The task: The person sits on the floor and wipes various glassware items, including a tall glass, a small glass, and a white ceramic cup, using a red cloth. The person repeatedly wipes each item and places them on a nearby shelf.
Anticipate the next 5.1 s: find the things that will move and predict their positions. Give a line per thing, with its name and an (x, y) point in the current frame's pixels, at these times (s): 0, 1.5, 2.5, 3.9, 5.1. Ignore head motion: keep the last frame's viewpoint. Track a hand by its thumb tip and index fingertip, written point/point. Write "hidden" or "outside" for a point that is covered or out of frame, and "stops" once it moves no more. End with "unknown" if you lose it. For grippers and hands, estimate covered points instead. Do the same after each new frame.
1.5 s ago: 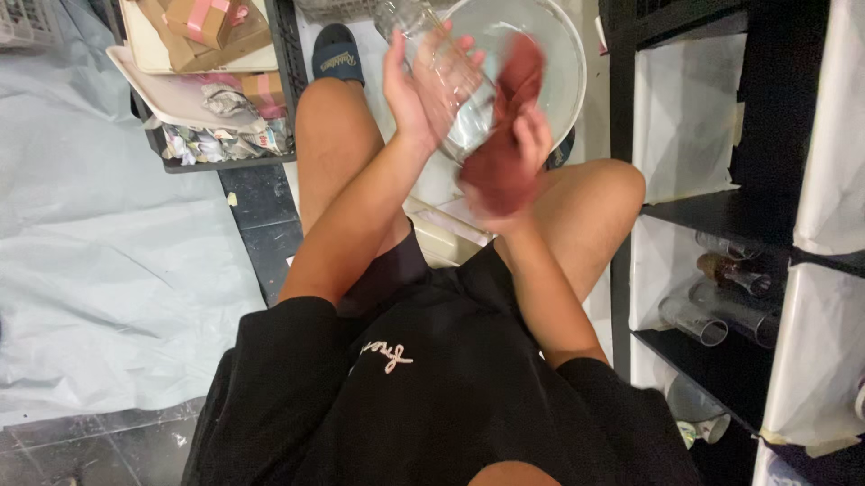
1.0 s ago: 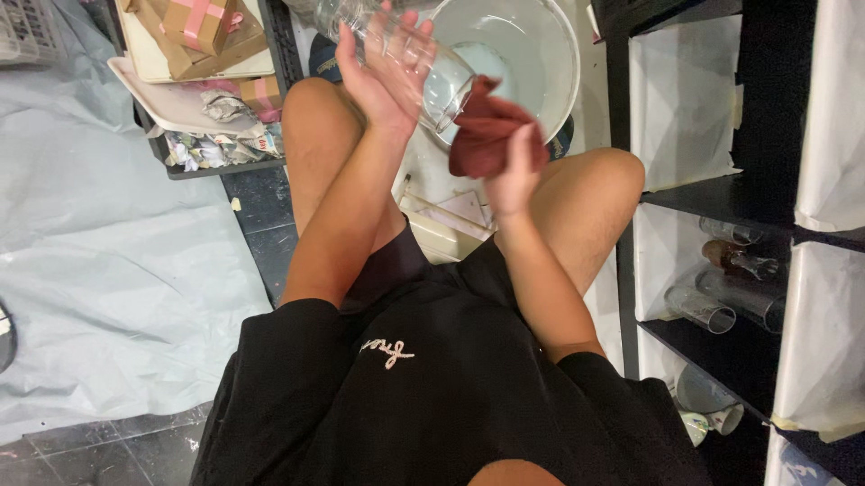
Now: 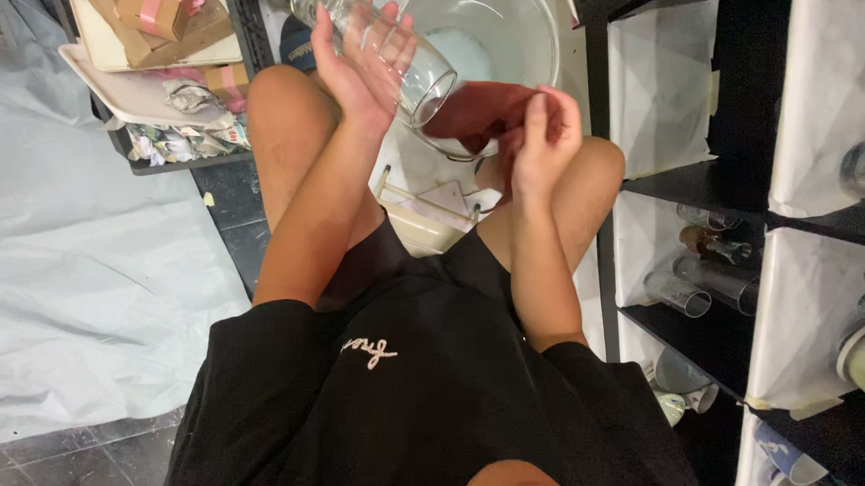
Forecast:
tall clear glass vase: (385, 57) (392, 68) (410, 84) (373, 64) (364, 67)
red cloth: (484, 115) (441, 140) (418, 147) (407, 77) (421, 92)
left hand: (317, 16)/outside (336, 51)/(381, 15) (348, 40)/(383, 27) (338, 39)/(386, 31) (315, 44)/(374, 24)
right hand: (539, 98)/(538, 88) (460, 110)/(449, 124) (495, 143)/(426, 97) (403, 181)/(372, 121) (452, 108)/(469, 48)

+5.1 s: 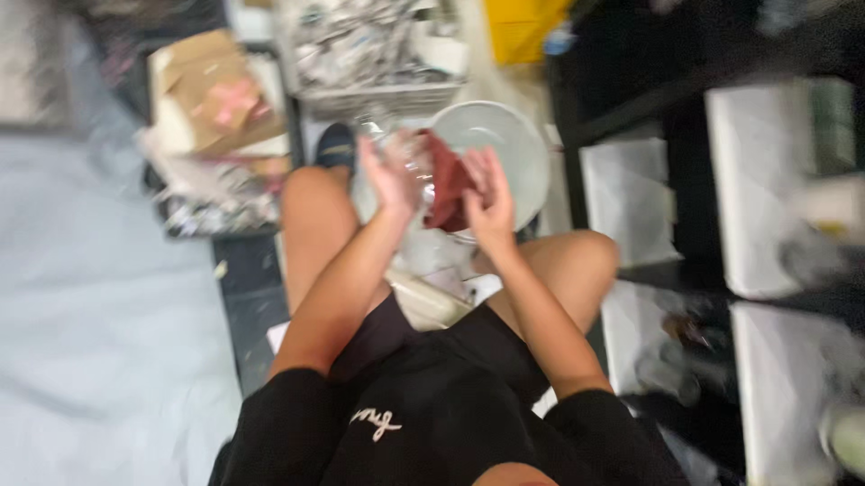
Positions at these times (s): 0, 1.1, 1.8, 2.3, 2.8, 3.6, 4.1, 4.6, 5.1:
tall clear glass vase: (399, 159) (417, 165) (428, 174) (436, 181) (424, 176) (412, 169) (419, 169) (398, 181) (416, 205)
red cloth: (446, 182) (460, 188) (468, 201) (468, 208) (465, 200) (444, 199) (451, 206) (481, 199) (448, 228)
left hand: (363, 139)/(411, 129) (416, 150)/(422, 156) (403, 158)/(418, 151) (416, 183)/(411, 139) (406, 172)/(411, 145) (402, 156)/(413, 152) (373, 156)/(417, 137) (372, 159)/(390, 132) (367, 179)/(380, 143)
right hand: (470, 197)/(487, 155) (462, 197)/(464, 180) (480, 189)/(481, 181) (459, 197)/(462, 169) (462, 200)/(473, 178) (445, 212)/(455, 208) (455, 190)/(436, 190) (488, 190)/(473, 176) (454, 225)/(440, 191)

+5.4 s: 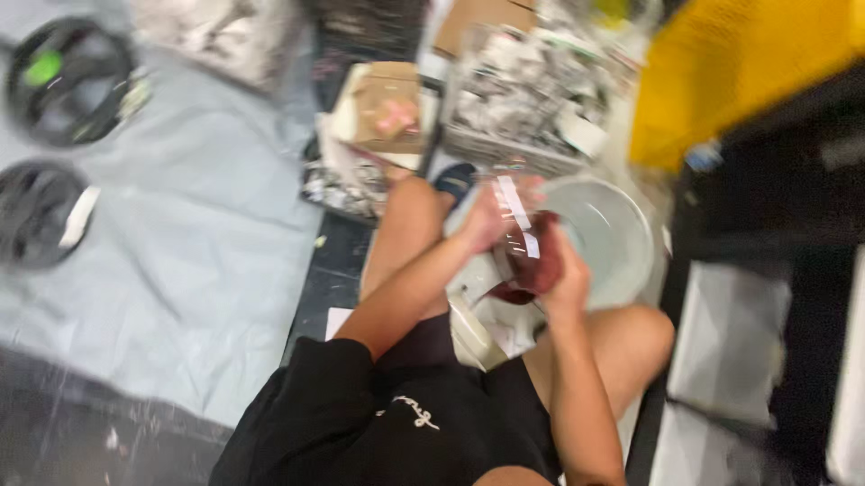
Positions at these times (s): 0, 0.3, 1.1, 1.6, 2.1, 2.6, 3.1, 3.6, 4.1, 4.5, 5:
tall clear glass vase: (520, 229) (512, 223) (516, 241) (537, 211) (523, 215) (497, 187) (518, 196) (540, 204) (528, 188) (515, 194) (525, 200)
red cloth: (530, 259) (551, 231) (511, 292) (593, 237) (555, 236) (562, 250) (527, 241) (537, 250) (519, 245) (524, 232) (534, 225)
left hand: (505, 177)/(531, 174) (507, 189)/(536, 197) (500, 221)/(535, 188) (555, 198)/(564, 205) (538, 200)/(541, 185) (477, 154)/(491, 142) (504, 171)/(531, 165) (524, 174)/(559, 169) (514, 166)/(542, 165) (487, 147)/(517, 150) (533, 170)/(532, 164)
right hand: (538, 259)/(552, 231) (545, 253)/(544, 230) (532, 267)/(530, 254) (555, 255)/(557, 238) (551, 237)/(554, 224) (560, 244)/(557, 231) (508, 261)/(530, 216) (555, 261)/(551, 213) (550, 246)/(536, 218) (491, 265)/(501, 250) (494, 258)/(516, 213)

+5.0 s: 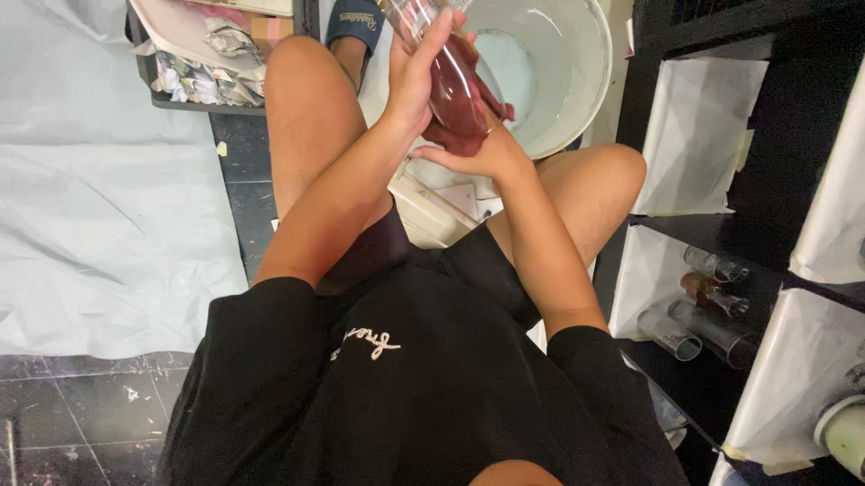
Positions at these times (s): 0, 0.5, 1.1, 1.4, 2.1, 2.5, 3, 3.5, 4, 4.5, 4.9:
tall clear glass vase: (443, 68) (452, 75) (470, 71) (460, 84) (452, 76) (459, 97) (447, 47) (485, 85) (469, 96) (465, 94) (450, 101)
red cloth: (459, 101) (445, 159) (459, 149) (476, 134) (456, 136) (453, 139) (453, 139) (490, 141) (467, 149) (485, 139) (468, 146)
left hand: (441, 19)/(441, 8) (433, 34)/(473, 12) (441, 31)/(487, 34) (419, 13)/(464, 36) (420, 12)/(474, 47) (425, 32)/(468, 53) (433, 36)/(479, 45) (479, 68)/(478, 38) (474, 97)/(487, 55) (465, 80)/(462, 62) (458, 77)/(450, 67)
right hand: (421, 160)/(434, 91) (516, 130)/(476, 71) (481, 125)/(478, 90) (462, 148)/(474, 112) (428, 169)/(430, 141) (421, 162)/(433, 119) (464, 166)/(459, 121) (451, 155)/(474, 109) (443, 176)/(468, 115) (461, 156)/(472, 117) (447, 157)/(454, 119)

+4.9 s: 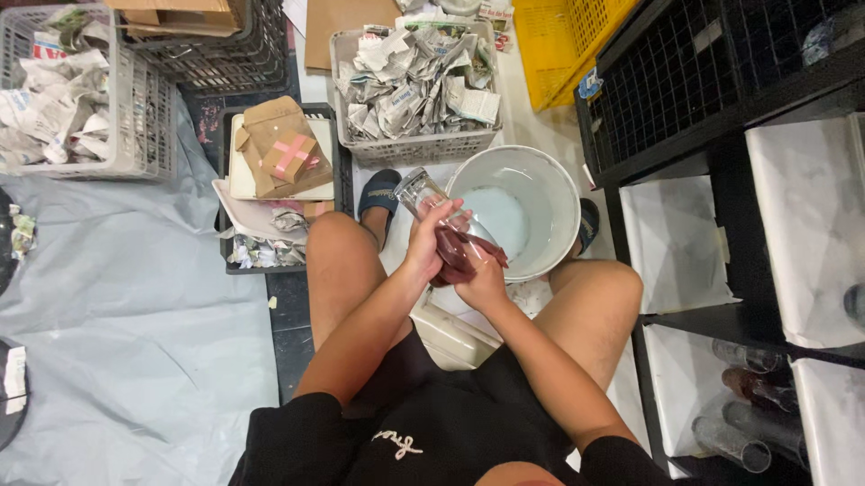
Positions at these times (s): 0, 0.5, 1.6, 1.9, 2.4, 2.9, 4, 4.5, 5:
tall clear glass vase: (443, 223) (442, 219) (427, 188) (450, 210) (473, 220) (611, 414) outside outside outside
red cloth: (462, 254) (459, 257) (437, 230) (453, 228) (494, 261) (629, 403) (678, 462) (640, 430) outside
left hand: (446, 205)/(440, 199) (452, 213)/(441, 191) (411, 192)/(449, 193) (450, 219)/(455, 191) (440, 197)/(498, 197) (523, 324)/(581, 340) outside outside (801, 356)/(836, 372)
right hand: (447, 265)/(447, 236) (453, 280)/(449, 233) (455, 262)/(456, 204) (460, 253)/(470, 193) (504, 294)/(523, 248) (636, 400)/(657, 374) (661, 456)/(665, 411) (627, 415)/(625, 382) outside/(701, 463)

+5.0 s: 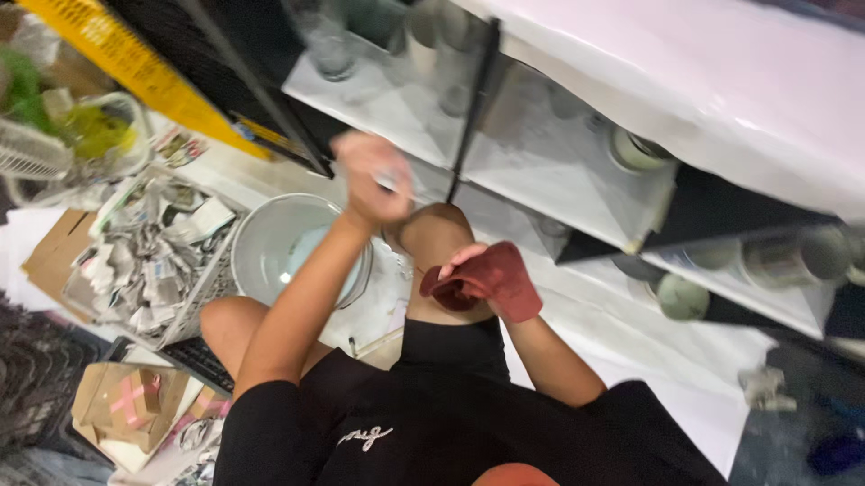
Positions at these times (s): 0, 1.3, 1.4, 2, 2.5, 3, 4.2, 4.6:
red cloth: (487, 281) (429, 275) (414, 278) (380, 267) (308, 228) (275, 297) (320, 304) (307, 286)
small clear glass: (568, 99) (272, 239) (290, 245) (277, 259) (266, 292) (273, 295) (285, 287) (267, 277)
left hand: (399, 163)/(391, 157) (244, 230)/(251, 241) (262, 239)/(272, 249) (249, 242)/(260, 256) (266, 274)/(270, 290) (271, 274)/(281, 289) (278, 282)/(284, 291) (297, 286)/(267, 265)
right hand: (486, 285)/(461, 259) (428, 258)/(406, 272) (408, 257)/(391, 272) (373, 243)/(353, 253) (299, 216)/(298, 219) (320, 303)/(301, 303) (314, 307)/(309, 291) (299, 305)/(294, 270)

